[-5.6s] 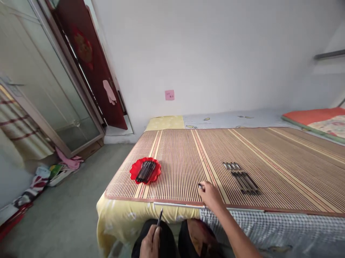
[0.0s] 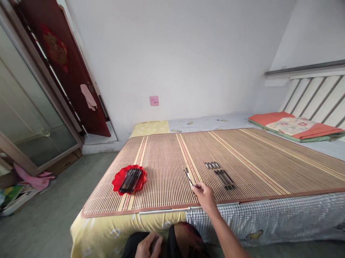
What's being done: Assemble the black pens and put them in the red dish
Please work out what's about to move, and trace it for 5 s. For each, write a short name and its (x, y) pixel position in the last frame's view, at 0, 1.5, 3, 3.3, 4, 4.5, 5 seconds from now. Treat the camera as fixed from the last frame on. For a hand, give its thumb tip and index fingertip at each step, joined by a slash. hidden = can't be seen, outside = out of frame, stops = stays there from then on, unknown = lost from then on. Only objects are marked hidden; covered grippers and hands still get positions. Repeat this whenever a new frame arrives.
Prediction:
pen barrel with black grip: (194, 183) (168, 211) (171, 217) (171, 217) (171, 218) (169, 219) (174, 224)
black ink refill with silver tip: (191, 181) (173, 214) (194, 194) (196, 195) (199, 198) (196, 197) (189, 204)
left hand: (163, 227)/(165, 237) (172, 224)/(171, 222) (170, 230)/(173, 229) (170, 229)/(172, 227) (166, 229)/(169, 225) (165, 228)/(169, 225) (170, 235)/(176, 233)
right hand: (191, 184)/(193, 188) (176, 200)/(175, 203) (210, 185)/(206, 184) (214, 187)/(210, 185) (213, 191)/(209, 188) (213, 187)/(208, 184) (196, 194)/(192, 192)

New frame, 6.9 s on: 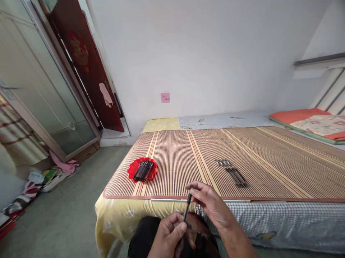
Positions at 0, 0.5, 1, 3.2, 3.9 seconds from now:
pen barrel with black grip: (187, 211) (186, 210) (187, 212) (156, 213) (159, 214)
clear and black pen cap: (217, 163) (217, 163) (217, 163) (202, 174) (162, 193)
left hand: (188, 222)/(187, 230) (188, 222)/(182, 228) (188, 224)/(188, 230) (156, 224)/(159, 233) (158, 226)/(161, 233)
right hand: (190, 188)/(187, 190) (190, 185)/(189, 194) (189, 186)/(193, 196) (203, 177)/(198, 173) (163, 195)/(162, 190)

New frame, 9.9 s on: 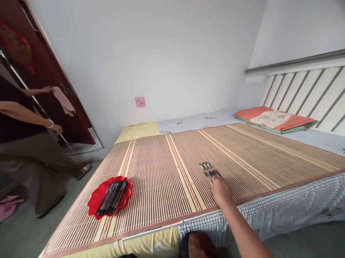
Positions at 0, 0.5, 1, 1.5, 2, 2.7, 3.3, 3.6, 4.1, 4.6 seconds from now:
pen barrel with black grip: (210, 178) (164, 198) (150, 172) (140, 174) (140, 174) (147, 175) (145, 179) stops
black ink refill with silver tip: hidden hidden (211, 175) (213, 178) (207, 181) (158, 154) (156, 157) (159, 157) stops
right hand: (213, 182)/(212, 183) (171, 205)/(169, 206) (217, 181)/(215, 182) (217, 182)/(217, 185) (212, 187)/(212, 189) (152, 158)/(154, 154) (149, 163)/(150, 160) stops

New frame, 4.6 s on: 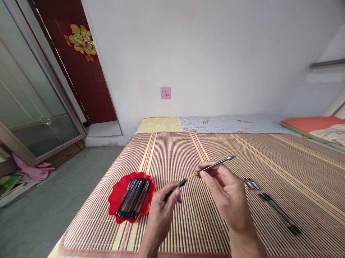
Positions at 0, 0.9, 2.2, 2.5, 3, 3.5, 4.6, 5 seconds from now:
pen barrel with black grip: (178, 186) (181, 186) (194, 190) (190, 190) (187, 189) (181, 192) (173, 178) (173, 181)
black ink refill with silver tip: (213, 166) (191, 171) (199, 181) (194, 182) (191, 181) hidden hidden hidden
left hand: (180, 189)/(184, 184) (183, 190)/(188, 186) (196, 192)/(200, 195) (193, 191)/(196, 192) (189, 191)/(192, 196) (187, 192)/(187, 191) (174, 183)/(175, 179) (173, 183)/(176, 180)
right hand: (201, 173)/(197, 166) (192, 173)/(187, 166) (200, 178)/(193, 175) (194, 177)/(194, 181) (191, 179)/(187, 178) (188, 178)/(191, 184) (215, 184)/(212, 177) (238, 182)/(237, 181)

